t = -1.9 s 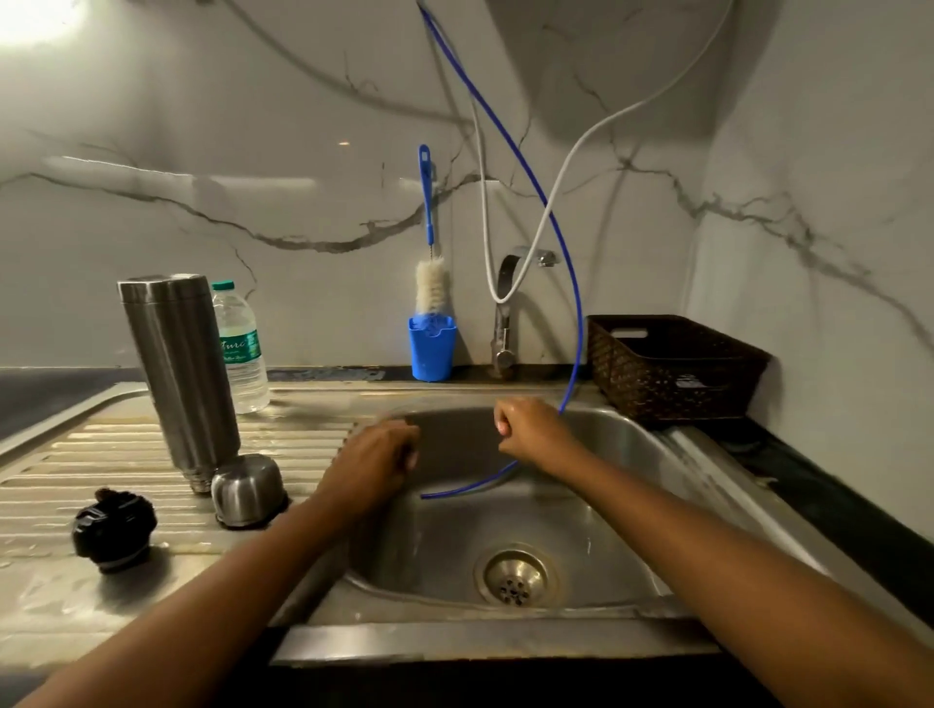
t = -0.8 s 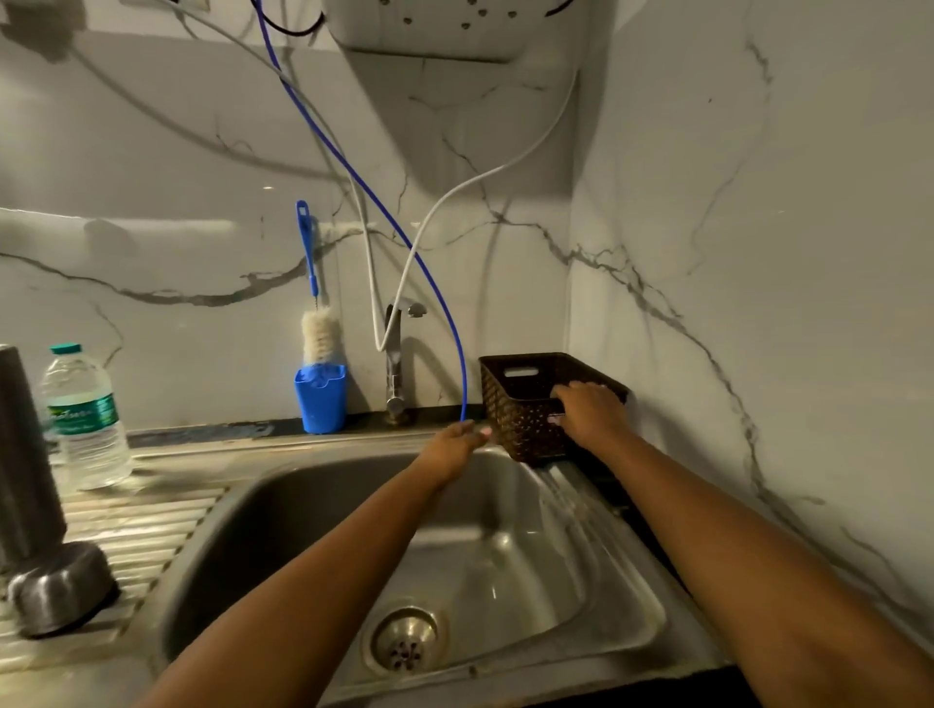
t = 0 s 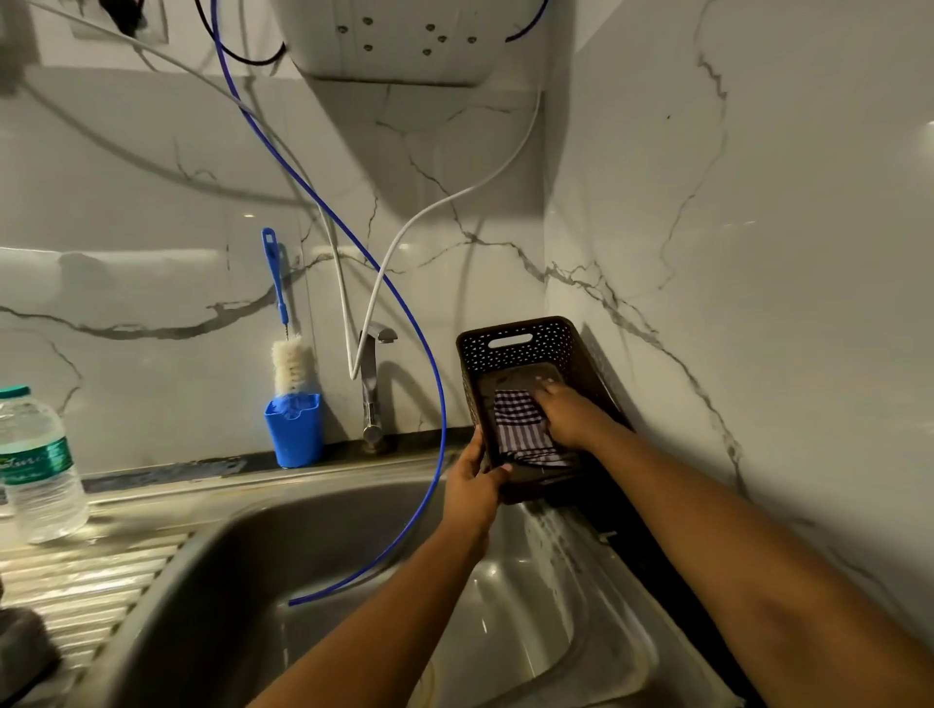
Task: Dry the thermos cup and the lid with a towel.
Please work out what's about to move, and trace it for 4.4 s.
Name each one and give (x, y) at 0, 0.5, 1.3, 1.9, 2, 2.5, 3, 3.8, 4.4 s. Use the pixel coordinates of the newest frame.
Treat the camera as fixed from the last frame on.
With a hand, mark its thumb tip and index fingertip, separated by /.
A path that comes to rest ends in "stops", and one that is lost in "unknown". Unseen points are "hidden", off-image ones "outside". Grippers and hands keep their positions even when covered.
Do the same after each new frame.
brown woven plastic basket: (533, 400) (530, 404) (531, 431) (537, 422) stops
purple checkered towel: (524, 428) (519, 429) (605, 403) (528, 459) (494, 470) (332, 520) (319, 540) (264, 582) (385, 496)
black thermos stopper lid: outside outside outside outside outside outside outside outside (261, 538)
left hand: (507, 476)/(487, 424) (507, 459)/(491, 420) (531, 451)/(498, 416) (488, 425)/(503, 438) (463, 448)/(470, 448) (308, 513)/(298, 487) (136, 593)/(137, 581) outside (292, 526)/(279, 508)
right hand: (543, 421)/(533, 376) (530, 418)/(537, 396) (618, 391)/(631, 374) (526, 428)/(526, 423) (494, 437)/(504, 433) (348, 505)/(364, 491) (351, 496)/(318, 496) (242, 547)/(275, 519) (389, 480)/(394, 439)

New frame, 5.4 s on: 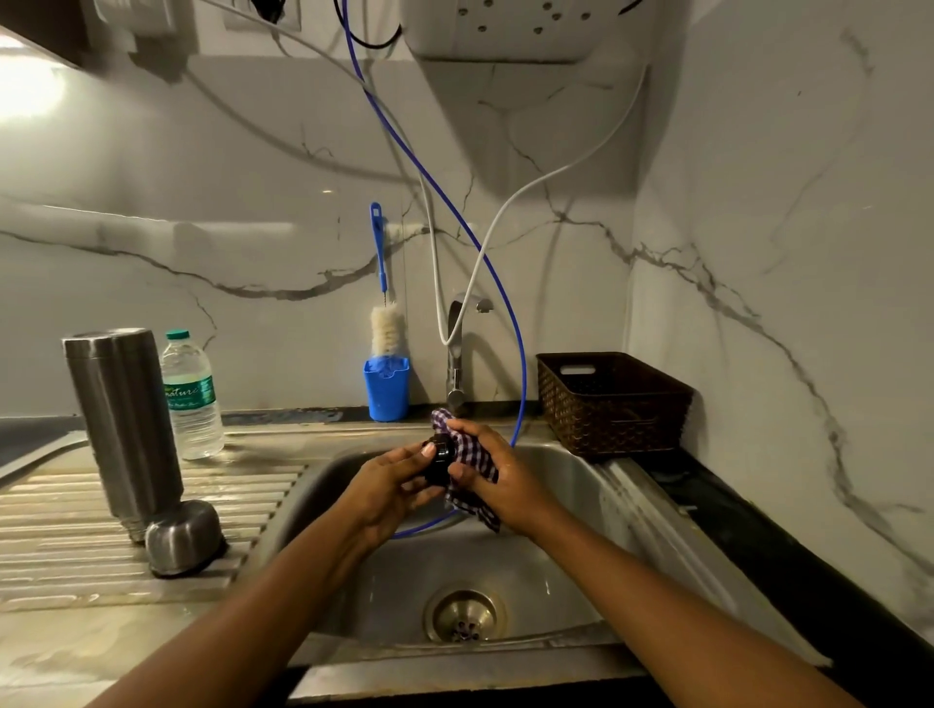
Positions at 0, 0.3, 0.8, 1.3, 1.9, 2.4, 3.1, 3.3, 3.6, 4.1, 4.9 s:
purple checkered towel: (470, 464) (477, 457) (484, 436) (488, 434) (490, 456) (504, 425) (497, 432) (475, 451) (495, 460) (493, 448) (466, 449)
black thermos stopper lid: (439, 460) (452, 455) (462, 462) (467, 461) (467, 446) (460, 432) (451, 445) (439, 453) (453, 462) (473, 465) (441, 427)
left hand: (433, 449)/(444, 446) (445, 447)/(455, 434) (456, 441)/(471, 447) (462, 444)/(475, 449) (473, 456)/(467, 423) (444, 434)/(444, 420) (439, 433)/(447, 432) (431, 425)/(444, 436) (474, 469)/(464, 428) (468, 451)/(473, 446) (435, 441)/(437, 425)
right hand: (445, 464)/(443, 420) (459, 439)/(455, 420) (470, 427)/(476, 413) (473, 422)/(479, 410) (480, 400)/(484, 416) (510, 385)/(505, 375) (496, 394)/(494, 387) (475, 429)/(466, 394) (481, 413)/(480, 404) (485, 402)/(487, 395) (451, 437)/(460, 391)

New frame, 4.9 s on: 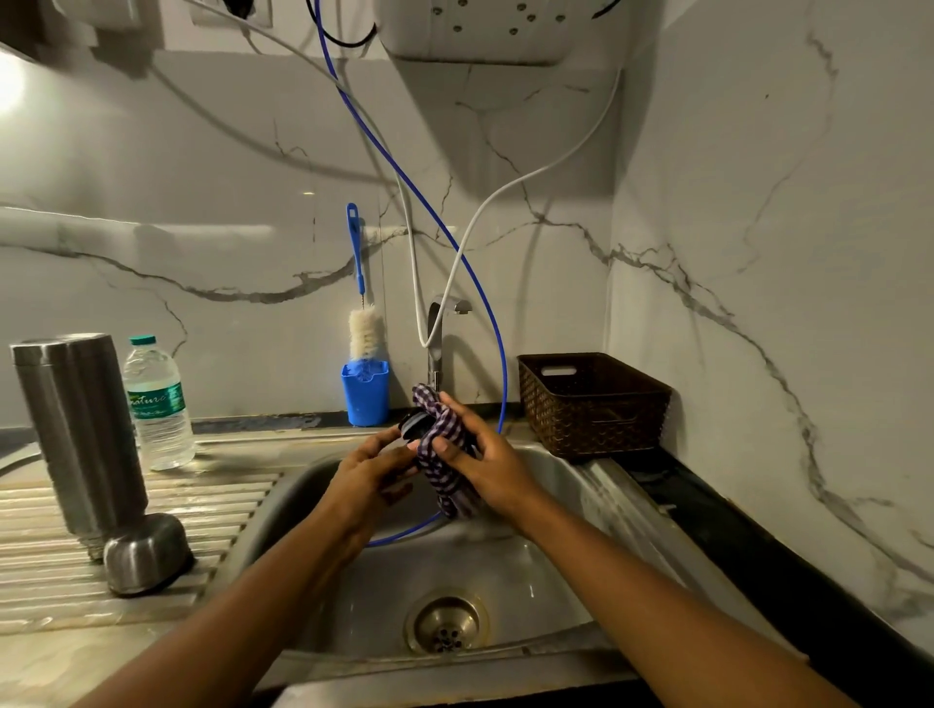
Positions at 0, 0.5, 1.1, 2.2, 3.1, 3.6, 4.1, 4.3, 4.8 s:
purple checkered towel: (444, 453) (464, 450) (436, 453) (459, 471) (473, 477) (475, 466) (500, 450) (473, 465) (483, 470)
black thermos stopper lid: (417, 431) (408, 451) (403, 444) (415, 449) (424, 453) (430, 452) (430, 435) (429, 445) (439, 452)
left hand: (413, 446)/(415, 429) (388, 435)/(396, 437) (400, 435)/(409, 437) (396, 447)/(399, 447) (404, 461)/(407, 448) (409, 455)/(420, 445) (411, 445)/(408, 423) (413, 448)/(411, 429) (420, 458)/(423, 442)
right hand: (428, 441)/(438, 393) (465, 425)/(467, 401) (414, 455)/(426, 399) (438, 463)/(441, 411) (452, 441)/(457, 424) (452, 434)/(454, 413) (495, 412)/(492, 401) (455, 432)/(462, 409) (463, 426)/(462, 415)

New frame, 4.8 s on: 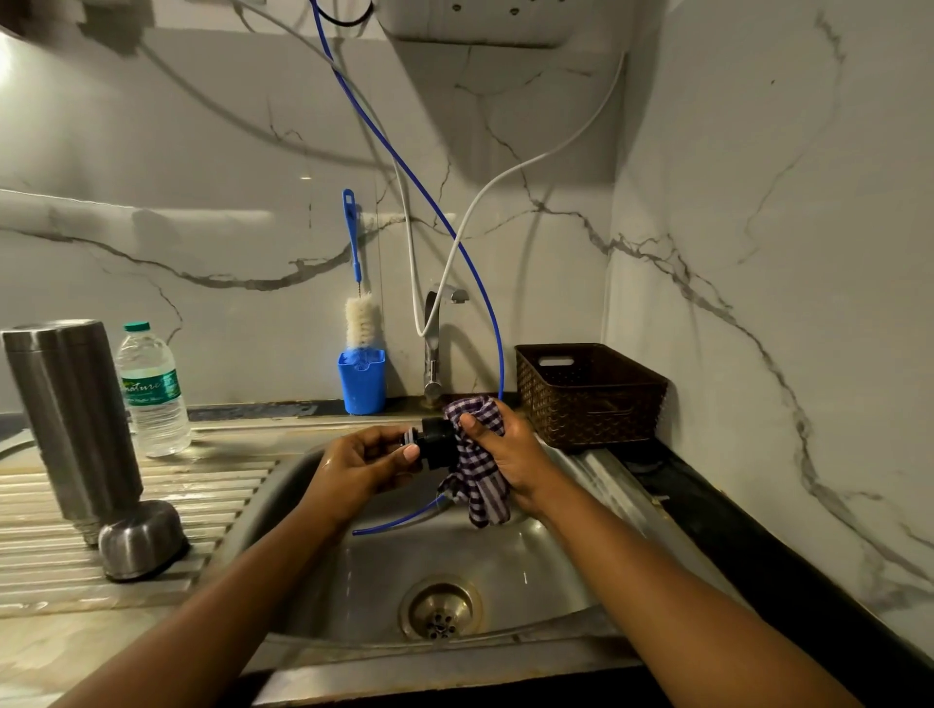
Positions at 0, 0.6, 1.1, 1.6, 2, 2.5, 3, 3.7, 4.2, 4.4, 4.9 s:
purple checkered towel: (477, 460) (460, 467) (466, 482) (464, 462) (479, 458) (460, 476) (491, 465) (466, 469) (466, 469) (459, 461) (454, 469)
black thermos stopper lid: (433, 442) (428, 447) (429, 446) (417, 436) (417, 429) (410, 463) (406, 458) (410, 454) (414, 454) (416, 453) (409, 444)
left hand: (414, 448)/(417, 432) (412, 460)/(413, 427) (415, 459)/(416, 421) (391, 436)/(401, 442) (389, 439)/(392, 437) (426, 461)/(423, 442) (417, 466)/(403, 448) (400, 459)/(402, 454) (430, 472)/(418, 433) (434, 471)/(422, 434) (417, 442)/(414, 436)
right hand: (458, 417)/(456, 406) (451, 407)/(439, 415) (444, 418)/(425, 430) (423, 462)/(436, 413) (460, 420)/(464, 410) (439, 446)/(444, 422) (473, 422)/(487, 412) (452, 424)/(455, 417) (460, 406)/(465, 402) (461, 403)/(464, 400) (432, 433)/(430, 414)

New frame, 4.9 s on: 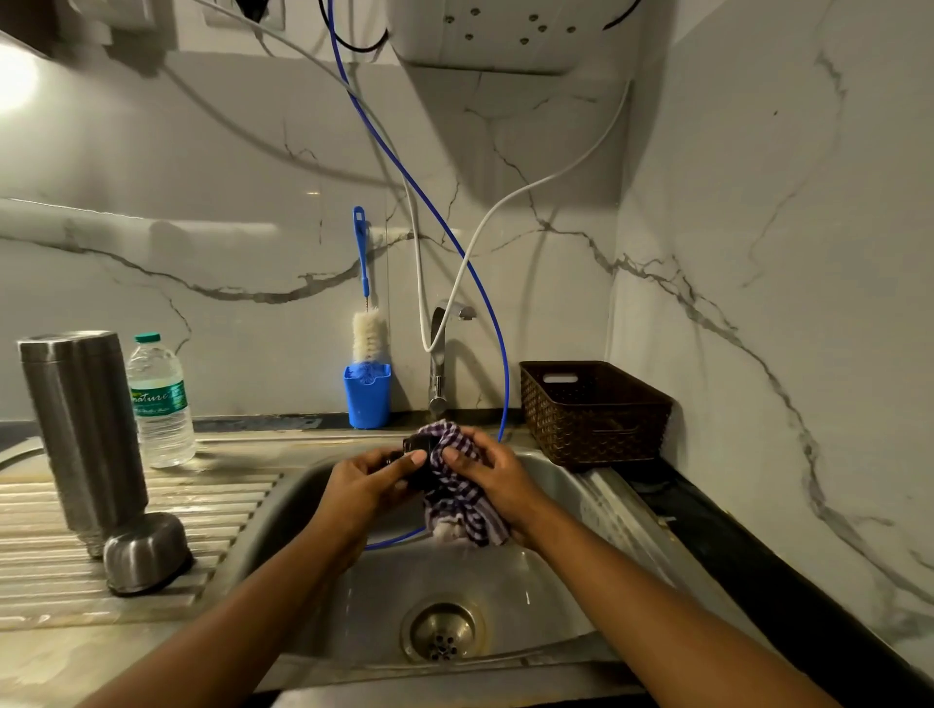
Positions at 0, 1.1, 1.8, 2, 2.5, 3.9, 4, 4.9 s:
left hand: (425, 458)/(422, 452) (425, 450)/(429, 461) (430, 473)/(426, 445) (438, 478)/(429, 439) (440, 481)/(434, 455) (431, 461)/(428, 454) (426, 453)/(425, 459) (445, 474)/(434, 444)
right hand: (440, 450)/(438, 430) (434, 477)/(443, 439) (441, 455)/(444, 437) (449, 445)/(448, 429) (450, 441)/(452, 426) (439, 466)/(444, 424) (434, 473)/(439, 427) (453, 450)/(455, 429)

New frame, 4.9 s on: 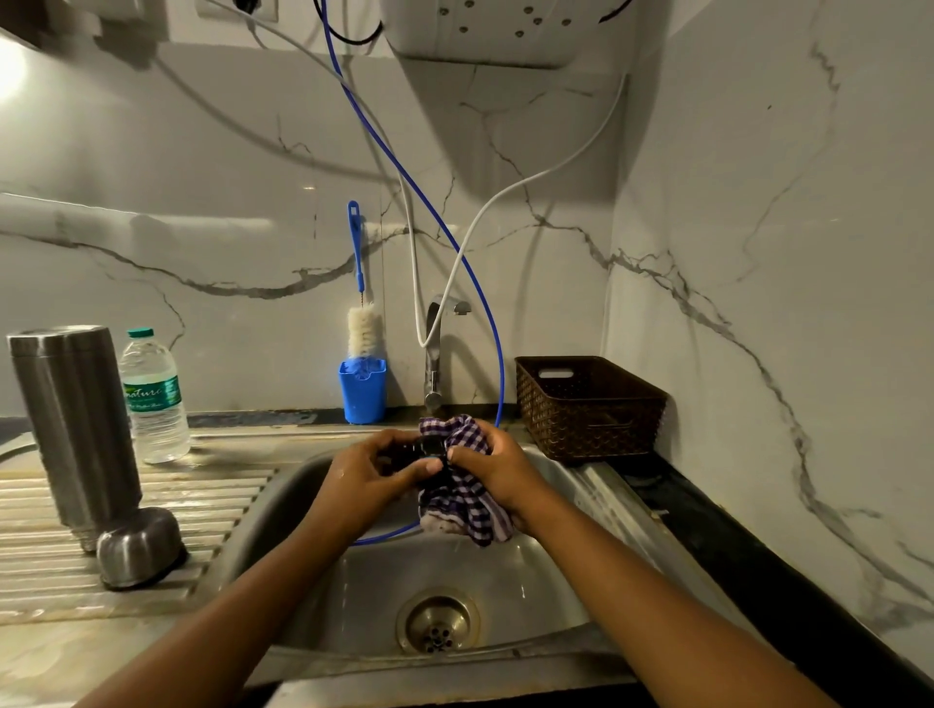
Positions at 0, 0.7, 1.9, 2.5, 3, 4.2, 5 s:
purple checkered towel: (461, 482) (465, 476) (449, 498) (467, 470) (466, 470) (474, 476) (457, 462)
left hand: (438, 469)/(428, 439) (421, 444)/(425, 458) (418, 464)/(394, 412) (430, 482)/(426, 443) (430, 479)/(421, 436) (420, 467)/(423, 438) (407, 451)/(410, 439)
right hand: (447, 444)/(449, 424) (442, 465)/(447, 422) (438, 454)/(438, 442) (441, 456)/(437, 416) (444, 440)/(454, 419) (458, 436)/(465, 416) (478, 421)/(454, 418)

